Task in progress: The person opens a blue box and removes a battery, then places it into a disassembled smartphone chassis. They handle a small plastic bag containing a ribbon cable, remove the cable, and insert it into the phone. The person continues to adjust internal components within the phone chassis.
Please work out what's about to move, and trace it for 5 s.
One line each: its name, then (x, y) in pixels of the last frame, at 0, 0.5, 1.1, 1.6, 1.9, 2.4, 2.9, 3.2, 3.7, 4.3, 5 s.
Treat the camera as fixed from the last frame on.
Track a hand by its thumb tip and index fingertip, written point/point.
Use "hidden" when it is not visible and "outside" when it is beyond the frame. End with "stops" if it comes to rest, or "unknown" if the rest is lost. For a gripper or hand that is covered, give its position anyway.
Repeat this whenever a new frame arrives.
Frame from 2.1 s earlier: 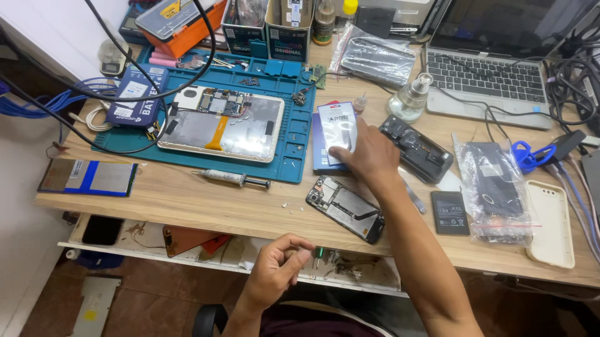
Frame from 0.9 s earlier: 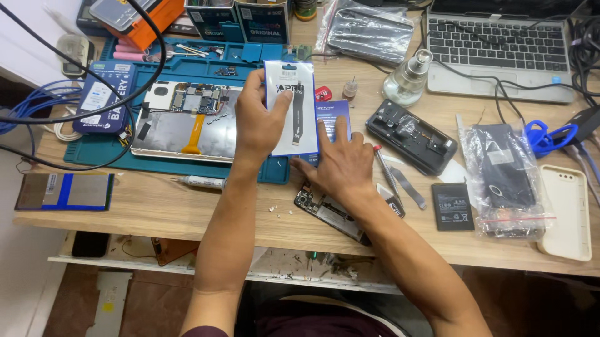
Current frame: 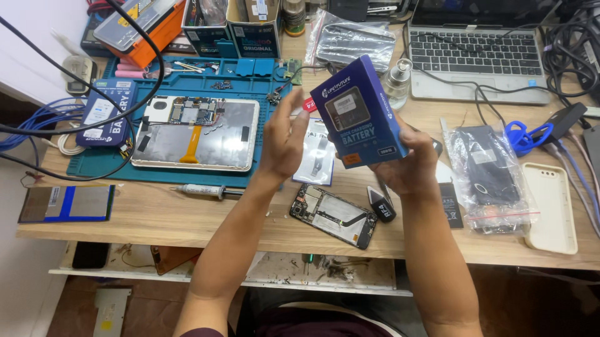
blue battery box: (358, 112) (304, 118) (308, 135) (336, 107) (302, 118) (303, 124) stops
left hand: (305, 116)/(303, 94) (341, 172)/(289, 89) (344, 162)/(288, 103) (272, 137)/(253, 78) (270, 109)/(321, 101) (295, 128)/(325, 113) (306, 133)/(325, 111) (303, 136)/(322, 112) (300, 130)/(325, 111) (301, 134)/(323, 113) (302, 134)/(323, 117)
right hand: (402, 141)/(362, 100) (324, 180)/(317, 134) (362, 171)/(329, 139) (353, 142)/(358, 134) (316, 170)/(321, 153) (316, 173)/(325, 162) (320, 176)/(331, 165) (315, 175)/(324, 168) (315, 174)/(327, 170) (317, 175)/(332, 168) (315, 176)/(323, 172)

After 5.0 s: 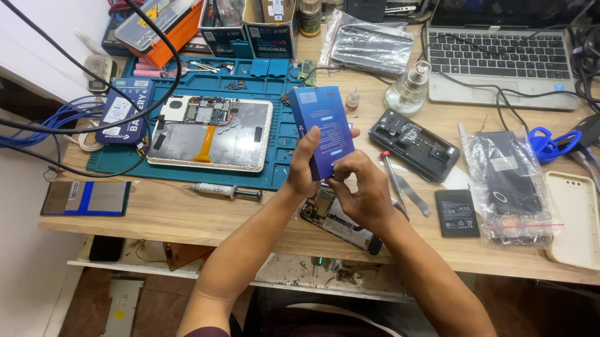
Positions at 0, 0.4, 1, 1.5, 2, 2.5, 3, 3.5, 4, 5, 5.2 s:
blue battery box: (322, 131) (320, 133) (321, 132) (330, 135) (320, 130) (316, 132) (319, 131) (309, 128) (309, 130) (331, 120) (347, 114)
left hand: (317, 137)/(339, 120) (313, 135)/(342, 122) (326, 140)/(335, 119) (334, 140)/(344, 123) (320, 135)/(334, 122) (323, 134)/(333, 116) (324, 133)/(333, 118) (306, 126)/(326, 120) (307, 124)/(297, 106) (329, 144)/(292, 104) (336, 156)/(285, 79)
right hand: (329, 180)/(337, 177) (330, 180)/(347, 166) (332, 169)/(331, 173) (339, 177)/(341, 178) (347, 182)/(342, 185) (331, 172)/(329, 172) (337, 175)/(337, 176) (338, 171)/(336, 172) (343, 164)/(346, 169) (387, 139)/(384, 139) (397, 134)/(395, 133)

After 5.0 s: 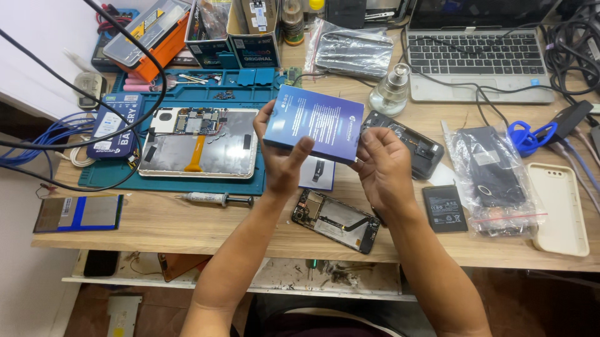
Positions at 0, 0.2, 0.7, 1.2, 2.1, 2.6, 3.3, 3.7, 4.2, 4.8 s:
blue battery box: (314, 124) (331, 118) (324, 151) (321, 158) (327, 160) (327, 163) (319, 154) (323, 157) (318, 149) (298, 157)
left hand: (312, 147)/(275, 111) (318, 158)/(266, 87) (338, 184)/(333, 116) (335, 184)/(346, 130) (329, 181)/(355, 137) (338, 189)/(357, 160) (329, 180)/(350, 135) (343, 184)/(330, 138) (342, 164)/(336, 135) (330, 178)/(358, 136)
right hand: (370, 140)/(368, 140) (379, 135)/(378, 134) (353, 149)/(354, 147) (350, 160)/(347, 148) (365, 167)/(360, 116) (367, 167)/(363, 112) (357, 165)/(381, 106) (357, 167)/(368, 116) (343, 160)/(341, 156) (346, 167)/(341, 162)

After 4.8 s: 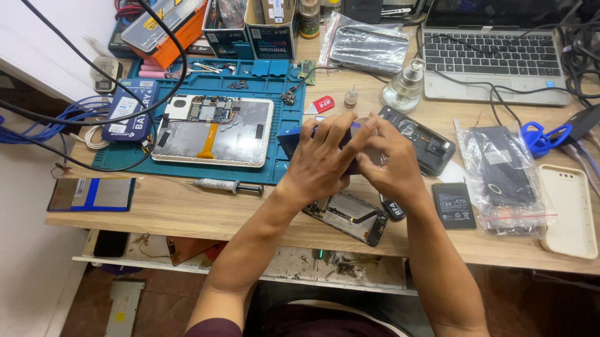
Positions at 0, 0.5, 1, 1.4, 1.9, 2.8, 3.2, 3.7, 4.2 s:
blue battery box: (314, 146) (301, 151) (237, 130) (225, 129) stops
clear plastic tray with card: hidden (357, 140) (379, 120) (335, 134) (334, 125) (257, 95) (215, 95) (312, 110) (325, 117)
clear plastic lid: hidden hidden (379, 122) (338, 133) (335, 120) (355, 144) (267, 108) hidden hidden
black battery with blue label: hidden hidden hidden hidden (337, 125) (249, 94) (204, 97) (307, 112) (322, 117)
small clear plastic bag: hidden hidden hidden hidden hidden (251, 94) (206, 95) (311, 110) (325, 116)
left hand: (343, 169)/(376, 127) (328, 179)/(344, 111) (260, 156)/(243, 91) (305, 114)/(339, 125) (301, 116)/(342, 107) (241, 96)/(250, 82) (192, 98)/(200, 82) (314, 114)/(314, 106) (332, 121)/(329, 113)
right hand: (360, 159)/(356, 154) (364, 147)/(367, 137) (399, 126)/(403, 121) (363, 147)/(361, 145) (326, 166)/(356, 117) (329, 158)/(352, 123) (261, 144)/(269, 107) (320, 124)/(336, 99) (344, 123)/(351, 111)

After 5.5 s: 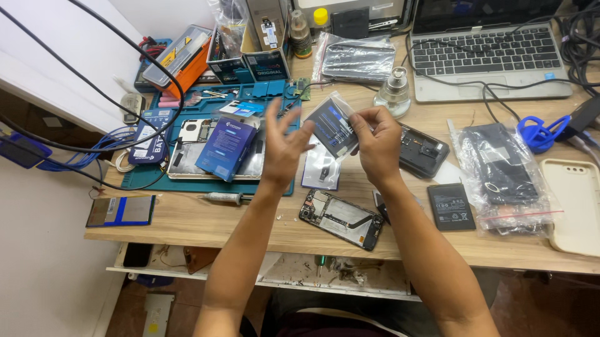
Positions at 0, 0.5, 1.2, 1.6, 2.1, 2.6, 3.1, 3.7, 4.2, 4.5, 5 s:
black battery with blue label: (331, 127) (316, 122) (315, 131) (339, 126) (335, 128) (365, 124) (370, 123) (367, 125) (344, 184) (340, 177) (359, 130)
small clear plastic bag: (334, 125) (329, 122) (321, 131) (244, 106) stops
open smartphone chassis: (341, 219) (341, 219) (341, 219) (341, 219) (341, 219) (341, 219) (341, 222) (330, 216) (316, 192) (310, 176) (334, 108)
left hand: (312, 126)/(279, 105) (307, 115)/(301, 112) (288, 110)/(290, 121) (214, 100)/(210, 106) (212, 98)/(189, 96) (319, 139)/(315, 132) (328, 248)/(344, 205) (326, 241)/(333, 208) (307, 220)/(308, 181) (303, 210)/(308, 153) (303, 109)/(325, 96)
right hand: (354, 120)/(355, 123) (338, 128)/(340, 126) (327, 140)/(330, 129) (345, 127)/(350, 119) (336, 134)/(343, 118) (364, 117)/(368, 115) (371, 114)/(372, 110) (368, 117)/(365, 112) (330, 186)/(339, 190) (327, 180)/(332, 183) (355, 118)/(356, 124)

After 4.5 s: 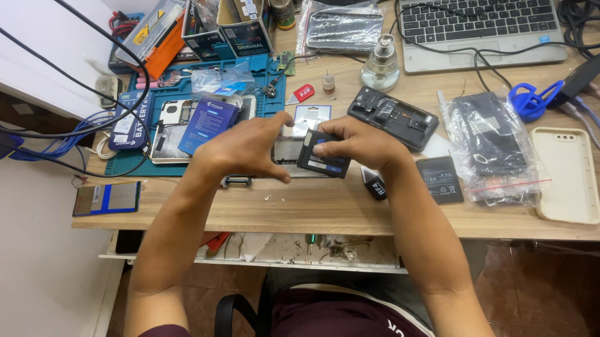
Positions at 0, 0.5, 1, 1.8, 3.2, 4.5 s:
black battery with blue label: (324, 154) (343, 103) (329, 112) (323, 118) (317, 116) (315, 119)
open smartphone chassis: (295, 154) (318, 80) (309, 92) (320, 108) (313, 108) (313, 107)
left hand: (287, 189)/(291, 130) (283, 83)/(307, 68) (269, 85)/(298, 72) (282, 101)/(314, 84) (279, 103)/(299, 89) (316, 103)/(311, 96)
right hand: (310, 157)/(317, 160) (338, 90)/(340, 96) (324, 106)/(327, 107) (324, 107)/(331, 111) (324, 108)/(329, 101) (329, 107)/(336, 90)

